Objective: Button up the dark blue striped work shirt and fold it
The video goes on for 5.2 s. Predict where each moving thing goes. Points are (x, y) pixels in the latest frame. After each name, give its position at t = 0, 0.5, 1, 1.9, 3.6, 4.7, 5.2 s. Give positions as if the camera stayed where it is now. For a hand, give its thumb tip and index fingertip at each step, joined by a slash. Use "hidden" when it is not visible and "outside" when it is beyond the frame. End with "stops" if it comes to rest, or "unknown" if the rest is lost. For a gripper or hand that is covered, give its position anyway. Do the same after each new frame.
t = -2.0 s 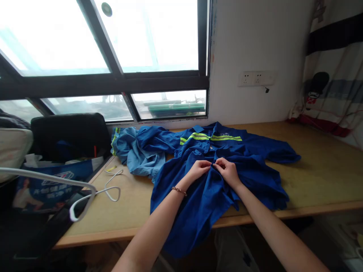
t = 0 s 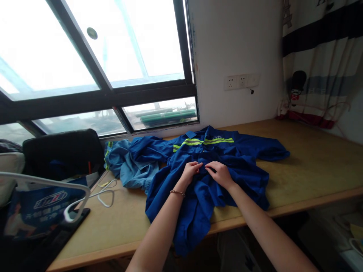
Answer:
dark blue striped work shirt: (206, 174) (204, 174) (203, 175) (203, 174) (147, 113) (128, 154) (128, 154)
left hand: (203, 164)/(201, 168) (202, 165)/(199, 167) (202, 165)/(199, 167) (205, 171)/(206, 164) (152, 108)/(147, 101) (179, 165)/(180, 157) (189, 173)/(192, 172)
right hand: (208, 169)/(205, 167) (206, 170)/(202, 168) (205, 171)/(202, 172) (208, 168)/(205, 167) (212, 165)/(207, 158) (213, 165)/(216, 172) (212, 165)/(216, 173)

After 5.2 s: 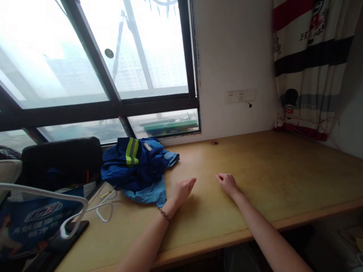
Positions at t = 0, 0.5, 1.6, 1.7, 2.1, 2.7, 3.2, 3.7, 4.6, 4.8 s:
left hand: (195, 183)/(197, 183) (195, 185)/(191, 191) stops

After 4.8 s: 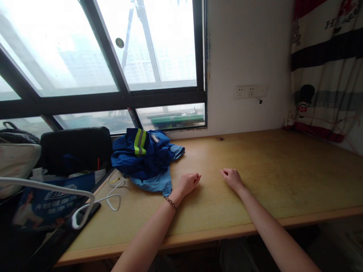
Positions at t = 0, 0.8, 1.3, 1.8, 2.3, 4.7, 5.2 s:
dark blue striped work shirt: (142, 153) (142, 153) (186, 152) (252, 200) (267, 207) (229, 195) (227, 198)
left hand: (200, 176)/(196, 182) (169, 162)/(164, 151) (170, 127)/(174, 128) (200, 196)/(199, 180) (195, 178)/(198, 173) (166, 149)/(161, 148) (157, 183)/(159, 178)
right hand: (221, 170)/(226, 178) (221, 169)/(226, 177) (220, 167)/(218, 173) unknown

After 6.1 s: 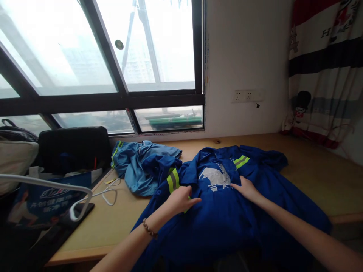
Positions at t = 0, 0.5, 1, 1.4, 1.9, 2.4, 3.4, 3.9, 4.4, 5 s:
dark blue striped work shirt: (227, 201) (220, 193) (220, 189) (220, 192) (216, 195) stops
left hand: (195, 195)/(191, 192) (189, 160)/(191, 165) unknown
right hand: (232, 184)/(235, 181) (211, 175)/(210, 171) (210, 169)/(209, 165) (216, 169)/(213, 161) (203, 173)/(204, 172) (210, 165)/(207, 163) (207, 168)/(203, 166) (208, 168)/(204, 167) (207, 170)/(205, 171) (204, 171)/(204, 167)

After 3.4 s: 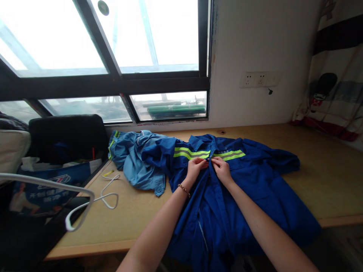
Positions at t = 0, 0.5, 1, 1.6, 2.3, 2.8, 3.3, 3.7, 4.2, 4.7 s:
left hand: (206, 161)/(206, 161) (208, 162)/(208, 162) (211, 163)/(211, 163) (208, 162)/(205, 162) (207, 162)/(204, 163) (207, 163)/(202, 160) (209, 164)/(205, 160) (208, 159)/(206, 153) (208, 164)/(209, 153) (202, 176)/(201, 174)
right hand: (213, 162)/(208, 159) (214, 161)/(209, 160) (213, 163)/(211, 165) (209, 165)/(209, 160) (210, 164)/(209, 163) (210, 165)/(206, 159) (211, 162)/(208, 159) (207, 179)/(207, 174) (212, 178)/(212, 180) (222, 166)/(217, 166)

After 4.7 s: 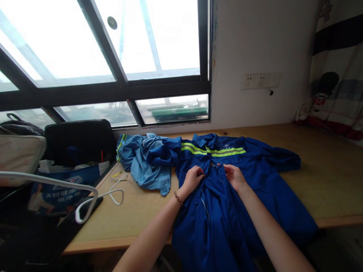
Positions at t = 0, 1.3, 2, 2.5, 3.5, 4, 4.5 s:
left hand: (206, 176)/(204, 174) (212, 171)/(208, 171) (212, 173)/(207, 168) (213, 169)/(209, 162) unknown
right hand: (224, 166)/(219, 166) (213, 174)/(215, 173) (213, 174)/(211, 168) (219, 174)/(216, 170) (229, 243)/(224, 212) outside/(150, 267) (225, 240)/(237, 214)

